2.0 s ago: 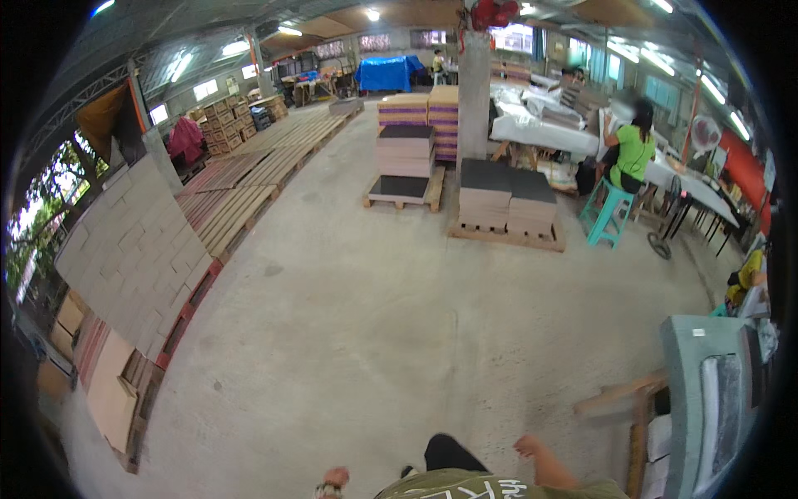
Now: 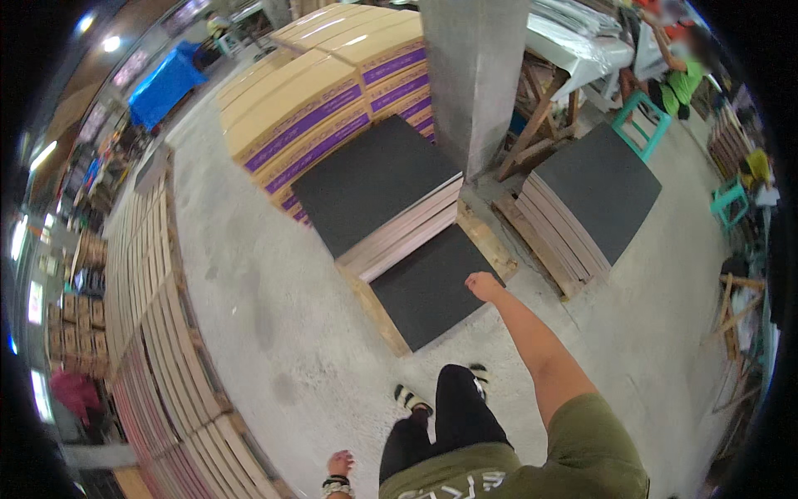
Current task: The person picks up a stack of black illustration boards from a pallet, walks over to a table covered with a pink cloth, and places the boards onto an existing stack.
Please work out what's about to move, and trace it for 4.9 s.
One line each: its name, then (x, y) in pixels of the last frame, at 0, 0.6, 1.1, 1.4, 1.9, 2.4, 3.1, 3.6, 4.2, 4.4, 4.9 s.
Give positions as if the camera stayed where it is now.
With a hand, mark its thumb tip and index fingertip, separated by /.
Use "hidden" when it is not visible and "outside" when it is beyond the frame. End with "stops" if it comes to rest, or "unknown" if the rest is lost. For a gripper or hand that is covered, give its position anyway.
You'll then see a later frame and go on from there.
stack of black illustration boards: (374, 185) (384, 183) (380, 221) (372, 230) (378, 280) (544, 388) (626, 494) (687, 481) hidden hidden hidden
left hand: (346, 453)/(347, 450) (332, 372)/(333, 369) (298, 243)/(310, 247) (295, 228)/(303, 232) (322, 232)/(333, 237) (511, 261)/(515, 275) (654, 424)/(643, 435) (705, 411)/(696, 418) (739, 392)/(734, 399) (739, 401)/(734, 407) unknown
right hand: (466, 283)/(466, 282) (464, 200)/(466, 189) (457, 261)/(461, 258) (447, 202)/(439, 218) (468, 327)/(454, 324) (524, 482)/(526, 467) outside outside outside/(685, 494) unknown

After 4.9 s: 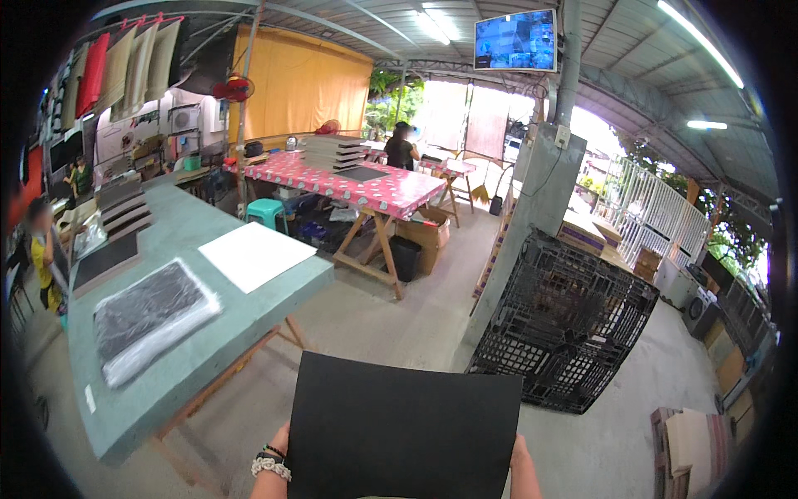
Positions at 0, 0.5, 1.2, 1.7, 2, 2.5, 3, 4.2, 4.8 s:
stack of black illustration boards: (403, 430) (428, 331) (384, 254) (355, 215) (348, 207) (335, 193) (339, 186) stops
left hand: (296, 418)/(313, 422) (359, 307)/(367, 313) (325, 259)/(331, 264) (305, 221)/(310, 224) (297, 216)/(301, 219) (294, 190)/(299, 195) (304, 177)/(307, 183) (300, 186)/(301, 191) (306, 182)/(307, 187)
right hand: (509, 427)/(495, 429) (502, 358)/(492, 363) (434, 246)/(428, 250) (400, 211)/(395, 213) (390, 199)/(386, 201) (374, 195)/(372, 195) (374, 192)/(372, 194) (366, 200)/(365, 207) (367, 198)/(367, 206)

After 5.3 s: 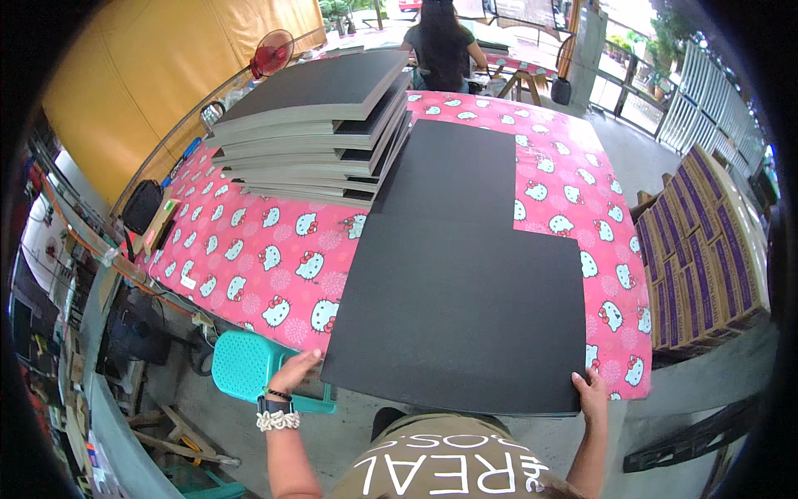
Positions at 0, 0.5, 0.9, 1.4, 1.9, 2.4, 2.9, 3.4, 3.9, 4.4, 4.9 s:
stack of black illustration boards: (459, 312) (443, 322) (403, 380) (398, 370) (265, 283) (231, 237) (227, 231) (223, 225) (192, 204) stops
left hand: (320, 349)/(324, 356) (329, 308)/(330, 308) (288, 360)/(299, 349) (335, 302)/(339, 307) (181, 263)/(189, 241) (157, 254)/(159, 238) (161, 255)/(163, 245) (149, 257)/(154, 249) (174, 196)/(178, 191) stops
right hand: (574, 375)/(577, 368) (544, 398)/(563, 395) (523, 432)/(519, 428) (523, 431)/(524, 424) (433, 408)/(480, 380) (298, 264)/(314, 235) (267, 239)/(289, 215) (277, 229)/(286, 219) (249, 225)/(272, 183) (235, 241)/(261, 189) (234, 243)/(267, 194)

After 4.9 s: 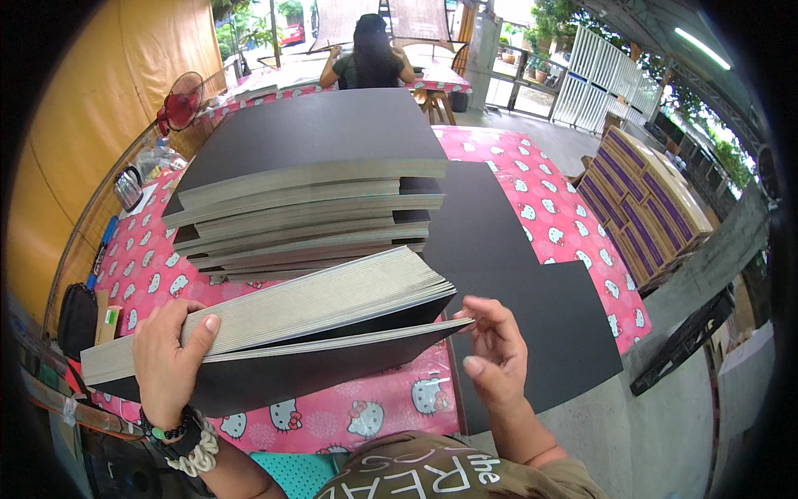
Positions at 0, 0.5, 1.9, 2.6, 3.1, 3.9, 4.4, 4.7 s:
right hand: (461, 370)/(466, 291) (461, 367)/(462, 286) (487, 365)/(448, 292) (486, 359)/(452, 282) (464, 369)/(458, 298) (472, 372)/(448, 284) (487, 357)/(442, 278) (472, 366)/(441, 281)

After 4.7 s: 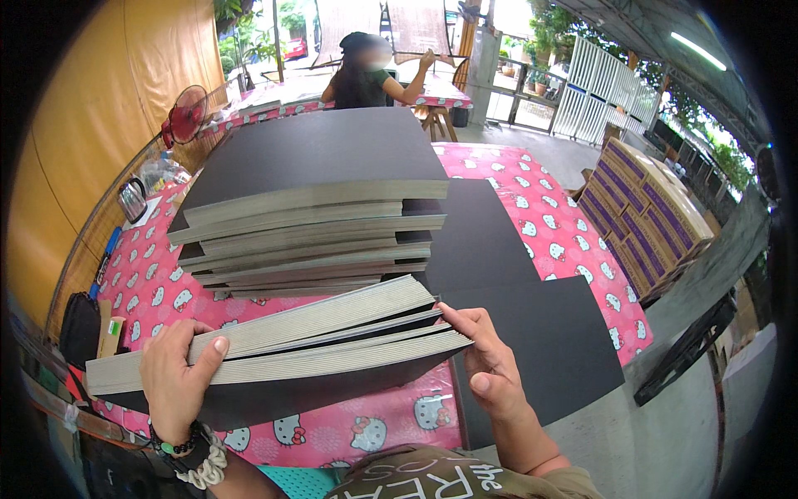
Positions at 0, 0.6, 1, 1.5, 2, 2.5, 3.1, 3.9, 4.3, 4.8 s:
right hand: (472, 386)/(443, 303) (453, 389)/(442, 314) (473, 372)/(435, 295) (456, 385)/(438, 304) (456, 379)/(439, 303) (466, 384)/(440, 312) (463, 376)/(434, 296) (461, 380)/(435, 304) (444, 377)/(441, 315) (466, 370)/(443, 322)

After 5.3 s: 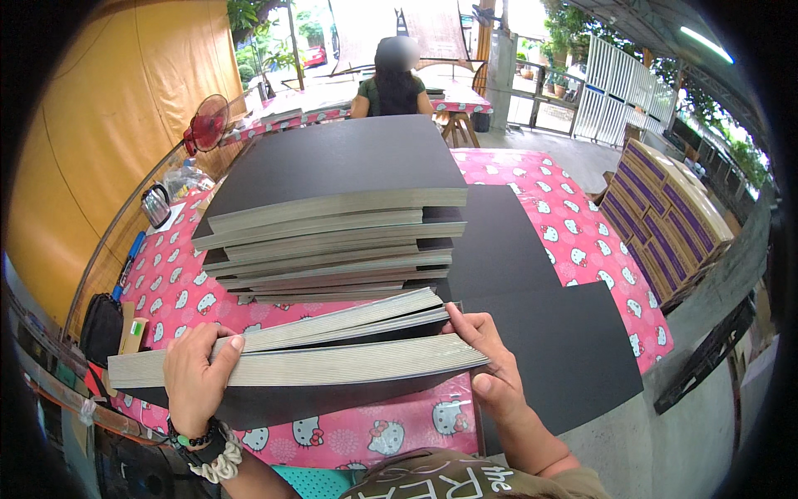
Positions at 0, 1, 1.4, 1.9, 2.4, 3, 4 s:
left hand: (237, 342)/(227, 346) (236, 342)/(225, 346) (235, 342)/(223, 344) (237, 342)/(225, 345) (237, 343)/(225, 346) (237, 344)/(227, 347) (273, 437)/(233, 369)
right hand: (473, 386)/(451, 306) (473, 383)/(451, 314) (473, 385)/(448, 317) (471, 382)/(452, 318) (478, 379)/(449, 298) (471, 387)/(448, 305) (452, 310)/(433, 273)

